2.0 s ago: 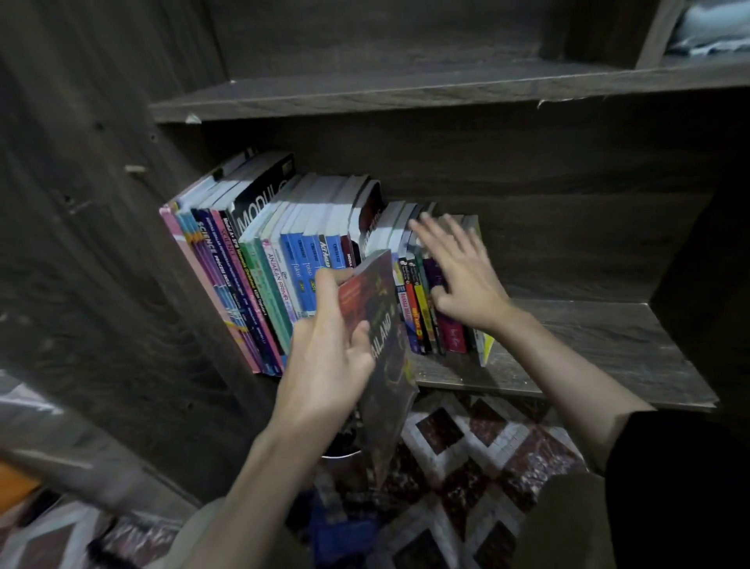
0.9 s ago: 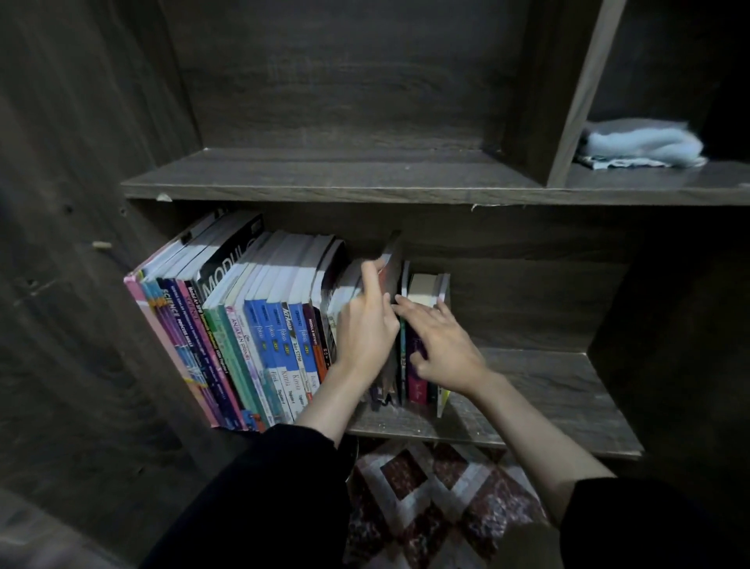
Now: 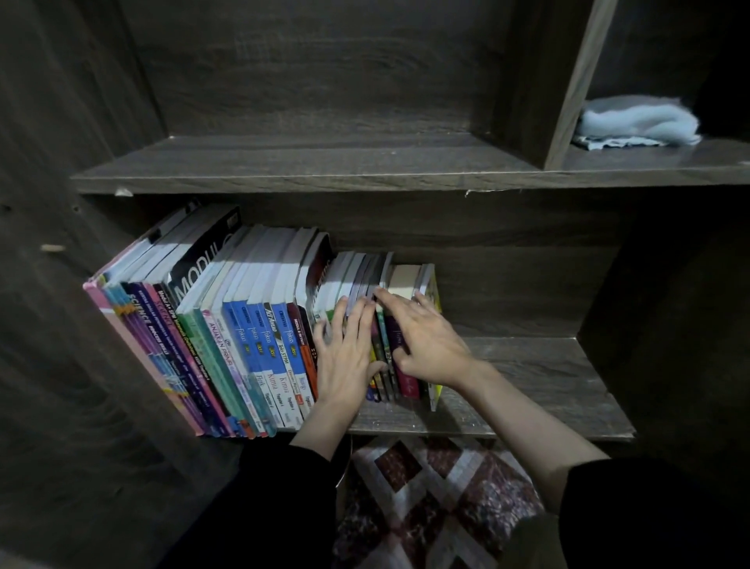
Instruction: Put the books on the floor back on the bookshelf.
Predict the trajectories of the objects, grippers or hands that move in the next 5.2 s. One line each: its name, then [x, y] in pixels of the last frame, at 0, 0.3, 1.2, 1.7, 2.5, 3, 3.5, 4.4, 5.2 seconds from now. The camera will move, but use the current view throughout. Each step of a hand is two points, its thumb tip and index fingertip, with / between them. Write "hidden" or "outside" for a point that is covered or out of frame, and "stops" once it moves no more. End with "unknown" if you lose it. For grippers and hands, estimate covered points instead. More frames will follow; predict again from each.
thin yellow illustrated book: [434, 328] [434, 328] [439, 332] [430, 358] [353, 353] [408, 302] [394, 341] [382, 327] [382, 327]
left hand: [386, 370]/[360, 295] [384, 377]/[355, 301] [440, 342]/[431, 301] [419, 357]/[410, 304] [324, 292]/[335, 235] [382, 285]/[389, 230] [395, 363]/[376, 298] [396, 349]/[378, 301] [403, 335]/[392, 311]
right hand: [397, 351]/[376, 286] [397, 347]/[369, 287] [448, 395]/[449, 345] [447, 390]/[419, 351] [422, 350]/[400, 294] [432, 355]/[411, 296] [428, 355]/[405, 294] [410, 350]/[398, 279] [417, 351]/[404, 284]

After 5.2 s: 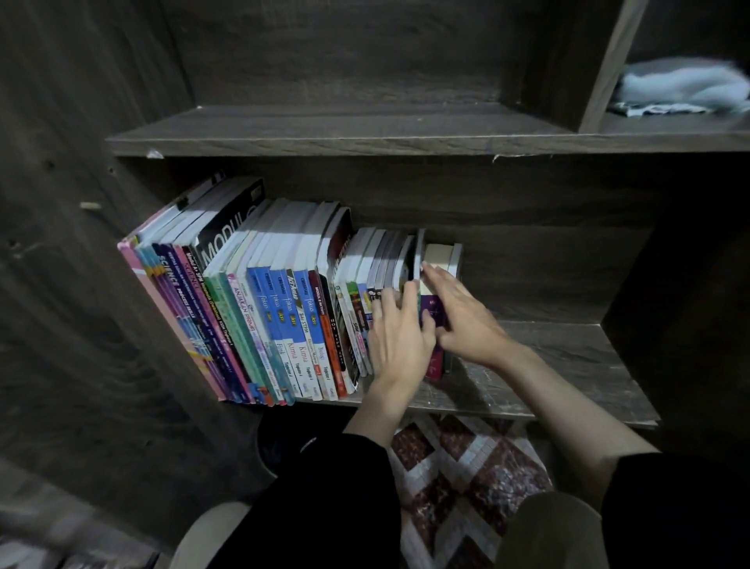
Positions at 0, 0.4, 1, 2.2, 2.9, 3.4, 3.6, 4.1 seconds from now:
orange comic book with green spine: [418, 282] [424, 290] [401, 326] [320, 339] [367, 267] [376, 306] [374, 310] [367, 300]
bunch of small books with thick purple novel: [431, 307] [431, 307] [431, 307] [414, 319] [418, 313] stops
left hand: [422, 309]/[412, 285] [424, 316]/[421, 268] [396, 343]/[388, 289] [297, 298]/[294, 237] [357, 256]/[356, 205] [363, 327]/[363, 269] [368, 329]/[355, 260] [346, 338]/[346, 273]
right hand: [435, 326]/[424, 259] [449, 331]/[429, 273] [438, 330]/[423, 273] [407, 323]/[380, 267] [411, 326]/[382, 269] [411, 328]/[383, 268] [410, 327]/[382, 269] [392, 325]/[367, 267]

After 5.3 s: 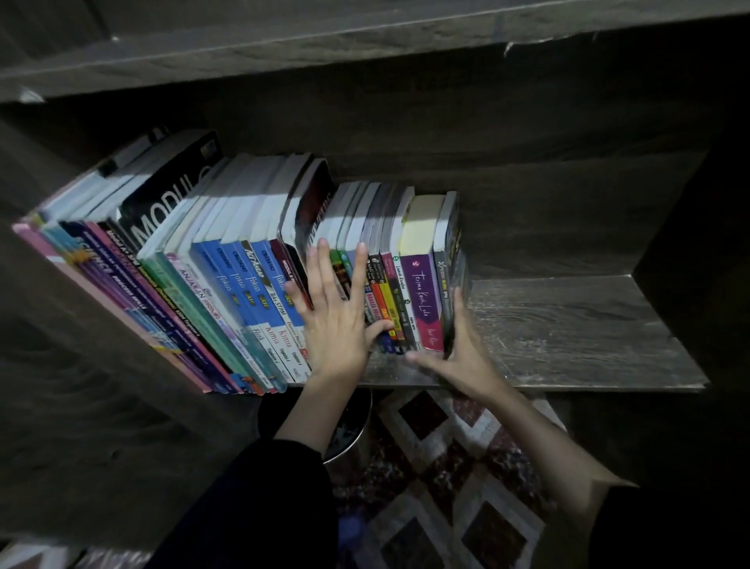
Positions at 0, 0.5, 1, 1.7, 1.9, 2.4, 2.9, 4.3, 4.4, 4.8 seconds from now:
bunch of small books with thick purple novel: [412, 272] [412, 272] [412, 272] [412, 272] [412, 272] [417, 274] [434, 272] [709, 256] stops
left hand: [396, 319]/[343, 238] [391, 321]/[341, 240] [351, 328]/[345, 242] [367, 289]/[323, 223] [375, 296]/[352, 226] [407, 291]/[371, 227] [391, 248]/[404, 245] [681, 237]/[642, 219] [673, 239]/[650, 207] [682, 235]/[670, 203]
right hand: [402, 352]/[458, 283] [394, 355]/[462, 285] [391, 348]/[462, 291] [375, 288]/[431, 203] [395, 291]/[446, 198] [407, 295]/[450, 198] [466, 276]/[471, 236] [682, 287]/outside [680, 288]/outside [688, 272]/[734, 212]

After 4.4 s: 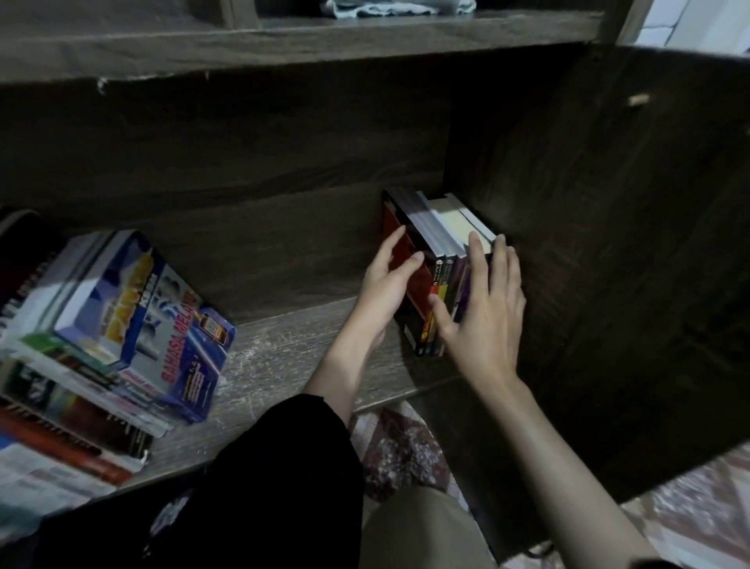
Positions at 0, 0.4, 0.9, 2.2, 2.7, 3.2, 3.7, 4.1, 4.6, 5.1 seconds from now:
bunch of small blue and green books: [135, 326] [135, 326] [135, 326] [309, 285] [403, 274] stops
bunch of thin white booklets: [76, 373] [76, 373] [76, 373] [76, 373] [76, 373] [76, 373] [76, 373] [63, 369] [138, 357] [382, 289]
left hand: [421, 251]/[405, 223] [428, 246]/[420, 217] [230, 318]/[199, 264] [316, 276]/[273, 230] [413, 287]/[401, 214] [409, 327]/[382, 237] [141, 376]/[74, 315] [95, 354]/outside [135, 307]/[115, 307] [410, 270]/[391, 247]
right hand: [435, 293]/[481, 232] [433, 279]/[449, 224] [430, 293]/[444, 230] [429, 262]/[439, 231] [411, 270]/[431, 225] [400, 265]/[445, 226] [399, 270]/[425, 236] [400, 272]/[426, 233] [402, 272]/[428, 232] [421, 257]/[425, 232]

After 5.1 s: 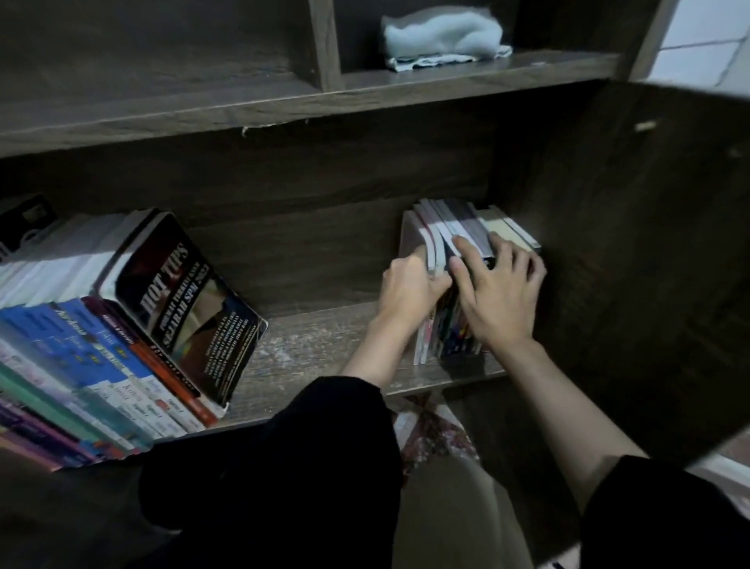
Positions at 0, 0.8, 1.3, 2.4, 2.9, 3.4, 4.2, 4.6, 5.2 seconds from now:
bunch of small blue and green books: [446, 272] [446, 272] [446, 272] [448, 280] [438, 267] [424, 284] stops
bunch of books with black Hot Tips cover: [176, 314] [176, 314] [176, 314] [176, 314] [176, 314] [176, 314] [188, 317] [347, 285] [403, 286]
left hand: [449, 269]/[434, 250] [450, 306]/[409, 240] [453, 298]/[413, 225] [445, 315]/[402, 229] [423, 322]/[412, 254] [135, 322]/[51, 282] [200, 277]/[162, 232] [383, 245]/[357, 203] [432, 365]/[382, 282]
right hand: [459, 258]/[465, 238] [453, 281]/[497, 229] [464, 266]/[492, 224] [480, 330]/[536, 319] [425, 275]/[430, 245] [426, 279]/[439, 247] [430, 281]/[442, 249] [429, 274]/[435, 245] [460, 244]/[462, 214]

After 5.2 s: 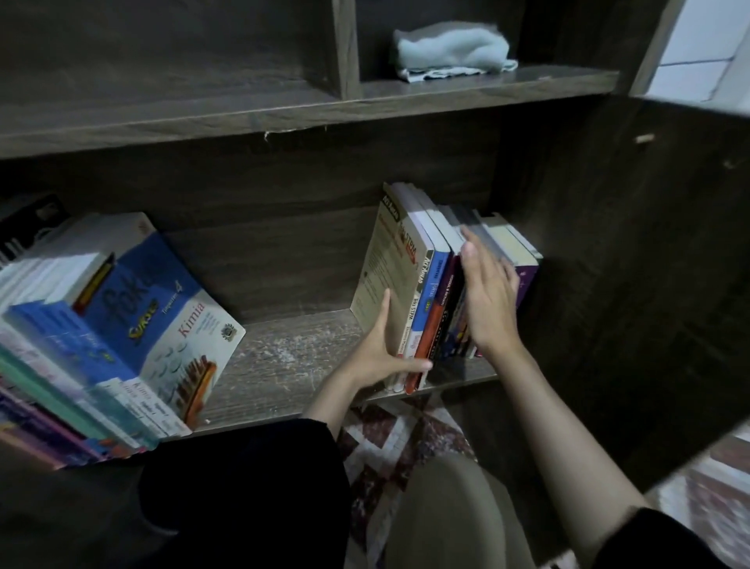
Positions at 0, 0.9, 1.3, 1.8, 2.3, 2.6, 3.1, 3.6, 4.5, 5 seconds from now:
bunch of blue Fokus textbooks: [141, 323] [141, 323] [141, 323] [148, 322] [224, 309] [333, 296] [380, 290] [384, 287] [372, 286] [365, 290]
left hand: [437, 365]/[388, 284] [420, 347]/[396, 292] [210, 317]/[176, 256] [106, 316]/[36, 294] [213, 277]/[186, 234] [357, 260]/[343, 222] [440, 274]/[405, 234] [414, 308]/[401, 242] [372, 252]/[355, 212] [64, 345]/outside
right hand: [468, 247]/[468, 219] [390, 308]/[400, 261] [376, 323]/[393, 248] [381, 321]/[393, 254] [363, 295]/[375, 237] [377, 293]/[412, 239] [364, 375]/[402, 347] [357, 386]/[397, 385] [362, 298]/[373, 273] [378, 277]/[402, 235]

